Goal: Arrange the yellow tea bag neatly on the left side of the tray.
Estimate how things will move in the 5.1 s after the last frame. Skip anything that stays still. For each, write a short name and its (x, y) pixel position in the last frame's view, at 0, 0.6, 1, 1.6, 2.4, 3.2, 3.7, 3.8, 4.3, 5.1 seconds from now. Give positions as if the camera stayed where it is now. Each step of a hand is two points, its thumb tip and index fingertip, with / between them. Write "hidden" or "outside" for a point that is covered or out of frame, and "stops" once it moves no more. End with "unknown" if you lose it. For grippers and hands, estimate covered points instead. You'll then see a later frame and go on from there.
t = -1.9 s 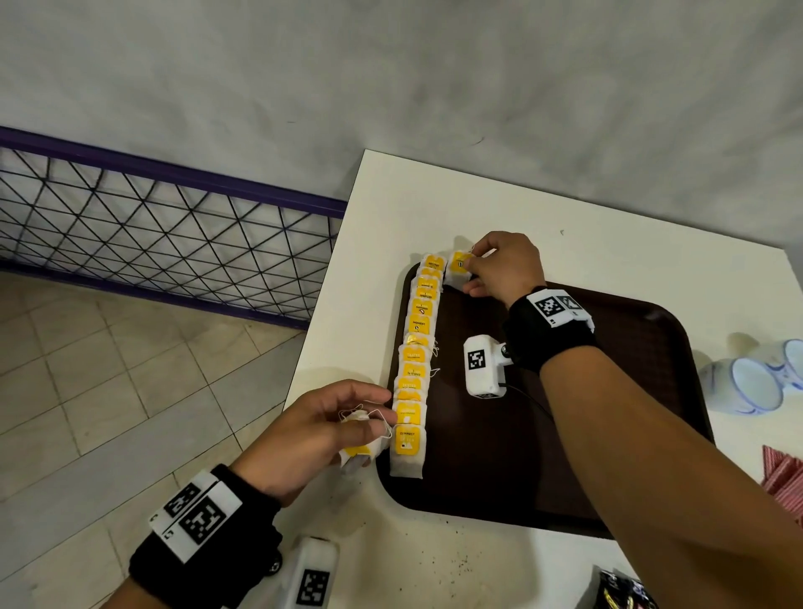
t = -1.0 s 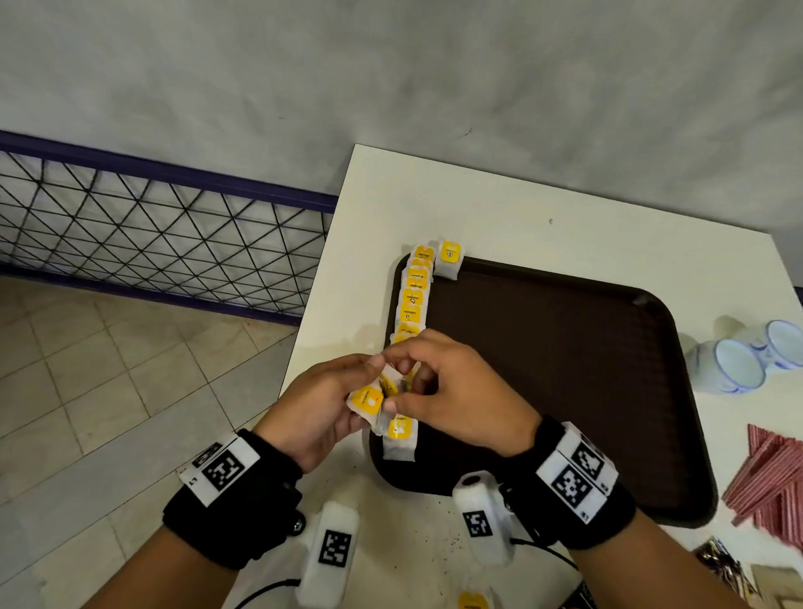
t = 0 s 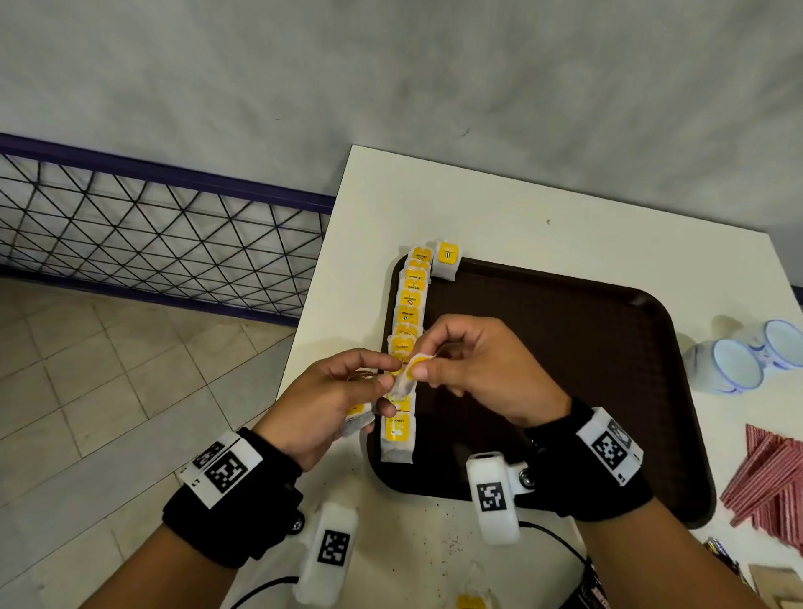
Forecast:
yellow tea bag: (409, 374) (458, 289) (443, 274) (441, 268) (442, 257) stops
yellow tea bag: hidden hidden hidden (338, 402) (359, 399) (451, 289) (440, 277) (441, 274) stops
yellow tea bag: hidden hidden hidden hidden hidden hidden (361, 376) (360, 374) (372, 376) (405, 367)
left hand: (386, 382)/(400, 371) (378, 387)/(390, 376) (372, 386)/(385, 377) (338, 330)/(381, 362) (351, 320)/(397, 360) (368, 383)/(388, 360) (362, 382)/(381, 362) (362, 377)/(380, 362) (376, 374)/(386, 352) (388, 382)/(407, 355)
right hand: (413, 369)/(421, 361) (467, 286)/(472, 280) (453, 271)/(455, 266) (446, 258)/(459, 243) (365, 396)/(362, 375) (455, 284)/(464, 280) (444, 274)/(455, 270) (445, 272)/(455, 269) (426, 287)/(428, 281) (406, 358)/(410, 351)

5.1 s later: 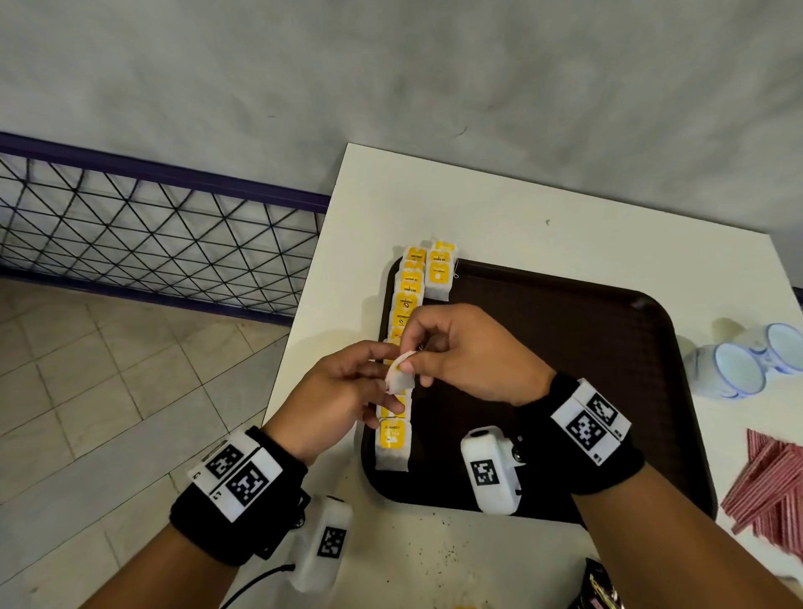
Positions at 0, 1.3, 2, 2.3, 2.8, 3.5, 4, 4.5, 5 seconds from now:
yellow tea bag: (400, 373) (437, 293) stops
bunch of yellow tea bags: hidden hidden outside outside outside outside outside (460, 595) (440, 528)
left hand: (383, 388)/(402, 360) (339, 437)/(353, 425) outside outside outside outside outside (487, 607)/(478, 548) (453, 511)/(456, 491)
right hand: (401, 363)/(405, 357) (445, 283)/(460, 277) outside outside outside outside outside (485, 571)/(490, 549) (471, 530)/(472, 518)

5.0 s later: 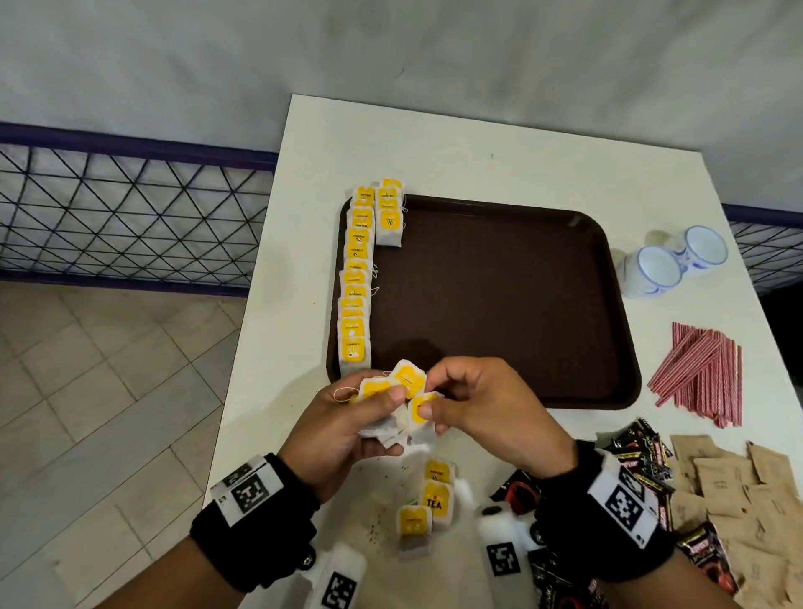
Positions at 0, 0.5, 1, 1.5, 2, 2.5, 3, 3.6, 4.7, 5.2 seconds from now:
bunch of yellow tea bags: (390, 404) (360, 382) (346, 381) (334, 371) (339, 369) (346, 337) (350, 335) (335, 341) (335, 338) (341, 332)
yellow tea bag: (424, 409) (444, 349) (414, 266) (386, 246) (384, 237) (371, 226) (371, 226) (371, 226) hidden hidden
yellow tea bag: hidden hidden hidden hidden hidden (363, 315) (389, 284) (386, 254) (386, 247) (377, 239)
yellow tea bag: hidden hidden hidden hidden hidden hidden hidden hidden (327, 330) (342, 316)
left hand: (400, 390)/(407, 382) (369, 369)/(381, 365) (358, 367)/(368, 364) (342, 358)/(355, 354) (348, 356)/(359, 352) (353, 323)/(367, 323) (360, 311)/(369, 306) (344, 314)/(358, 317) (315, 301)/(356, 311) (317, 284)/(366, 303)
right hand: (420, 408)/(420, 399) (456, 356)/(462, 348) (430, 263)/(431, 257) (395, 241)/(397, 234) (393, 231)/(397, 224) (378, 273)/(378, 273) (395, 287)/(397, 282) (390, 257)/(394, 251) (384, 259)/(380, 240) (340, 320)/(342, 303)

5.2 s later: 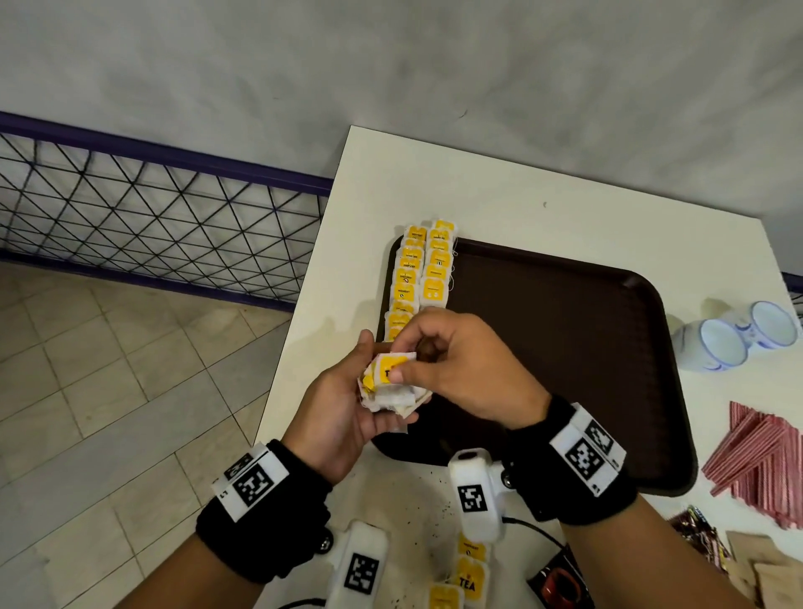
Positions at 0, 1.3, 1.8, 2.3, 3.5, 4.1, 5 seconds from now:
bunch of yellow tea bags: (391, 388) (379, 398) (380, 389) (380, 382) (371, 386) (385, 392) (372, 391)
yellow tea bag: (393, 370) (430, 315) (430, 310) (429, 304) (429, 304) hidden hidden
yellow tea bag: hidden hidden (386, 385) (395, 380) (428, 321) (428, 312) (428, 312)
yellow tea bag: hidden hidden hidden hidden hidden (388, 382) (448, 343)
left hand: (370, 333)/(417, 357) (382, 374)/(396, 365) (365, 353)/(397, 353) (381, 368)/(399, 349) (372, 365)/(389, 354) (385, 354)/(406, 364) (363, 344)/(400, 362)
right hand: (390, 373)/(394, 356) (429, 306)/(443, 300) (406, 331)/(414, 313) (399, 372)/(404, 360) (436, 315)/(444, 315) (388, 390)/(376, 352) (459, 337)/(463, 335)

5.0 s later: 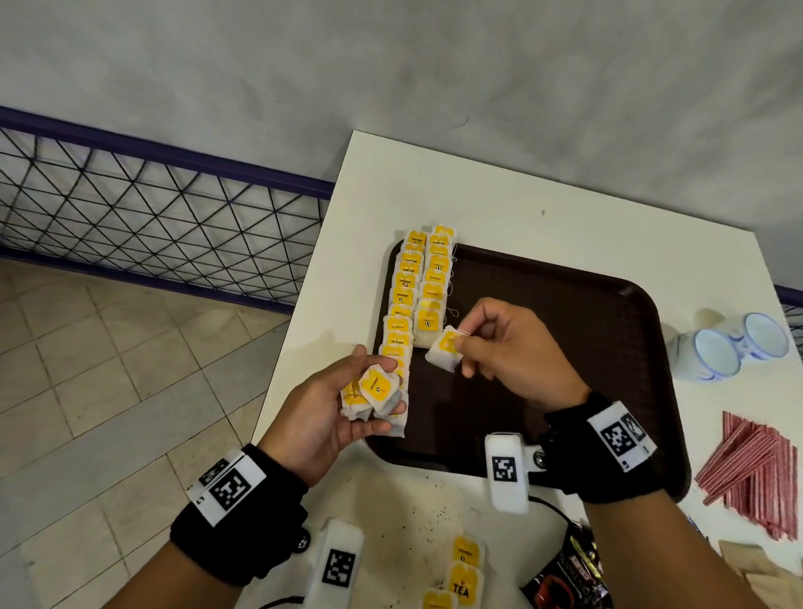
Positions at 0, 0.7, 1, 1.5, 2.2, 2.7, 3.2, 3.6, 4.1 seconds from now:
yellow tea bag: (447, 348) (426, 342) (425, 341) (426, 337) (427, 332) (427, 332) hidden hidden hidden
yellow tea bag: (379, 387) (382, 392) (382, 391) (396, 390) (438, 344) (427, 363) (424, 351) hidden hidden
yellow tea bag: hidden hidden hidden hidden hidden hidden hidden (375, 396) (397, 380)
left hand: (362, 347)/(398, 365) (374, 364)/(399, 370) (366, 354)/(401, 371) (368, 347)/(409, 366) (365, 353)/(398, 369) (367, 354)/(400, 370) (368, 352)/(402, 370) (366, 343)/(405, 365) (375, 348)/(410, 367)
right hand: (457, 342)/(461, 340) (431, 335)/(437, 330) (430, 332)/(438, 326) (402, 392)/(383, 354) (449, 340)/(451, 339) (431, 354)/(437, 353) (428, 340)/(436, 338) (385, 399)/(368, 365) (403, 379)/(376, 354)

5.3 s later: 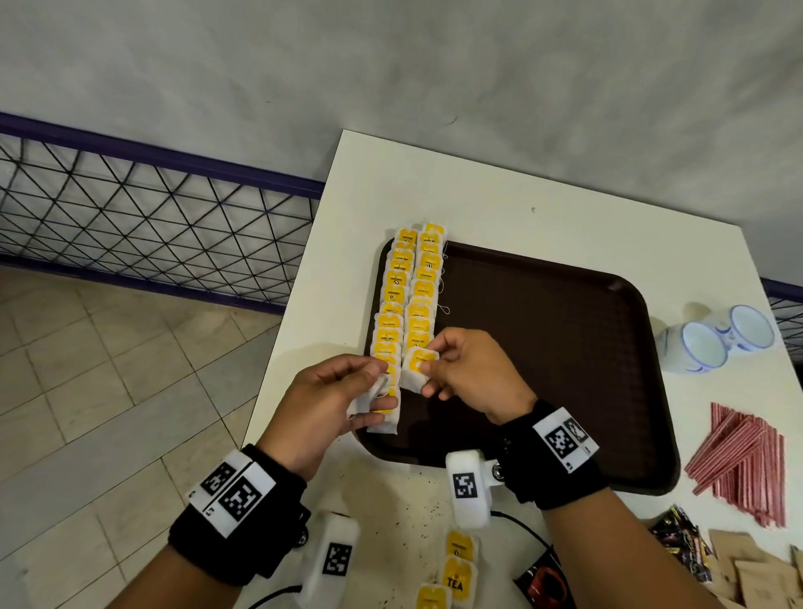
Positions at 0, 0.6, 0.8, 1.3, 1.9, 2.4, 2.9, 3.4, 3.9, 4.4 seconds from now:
yellow tea bag: hidden hidden hidden hidden (395, 371) (427, 363) (415, 382) stops
yellow tea bag: hidden hidden hidden hidden (376, 356) (366, 356) (377, 363) (388, 363) (414, 356) (425, 416)
left hand: (373, 366)/(387, 368) (359, 355)/(381, 362) (360, 342)/(388, 354) (361, 340)/(394, 353) (393, 377)/(382, 339) (364, 359)/(364, 338) (366, 363)/(374, 344) (386, 375)/(387, 344) (391, 386)/(392, 360) (373, 422)/(378, 408)
right hand: (421, 365)/(425, 360) (421, 355)/(435, 345) (406, 354)/(406, 338) (386, 399)/(377, 375) (393, 384)/(396, 362) (437, 357)/(445, 355) (421, 375)/(431, 371) (415, 350)/(418, 360) (430, 354)/(429, 353) (433, 408)/(431, 405)

